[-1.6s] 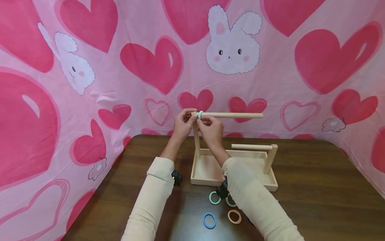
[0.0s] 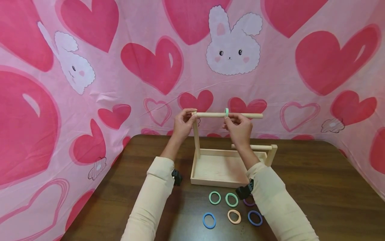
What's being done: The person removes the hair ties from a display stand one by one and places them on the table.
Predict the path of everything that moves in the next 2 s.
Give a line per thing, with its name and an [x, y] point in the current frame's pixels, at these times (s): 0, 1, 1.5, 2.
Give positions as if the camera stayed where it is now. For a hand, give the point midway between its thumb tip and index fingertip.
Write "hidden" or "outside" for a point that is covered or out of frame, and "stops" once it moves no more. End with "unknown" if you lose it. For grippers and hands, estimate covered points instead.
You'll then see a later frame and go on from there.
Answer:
mint green hair tie: [227, 113] [255, 113] [271, 117] [281, 134]
right hand: [226, 115] [256, 115] [274, 119] [286, 137]

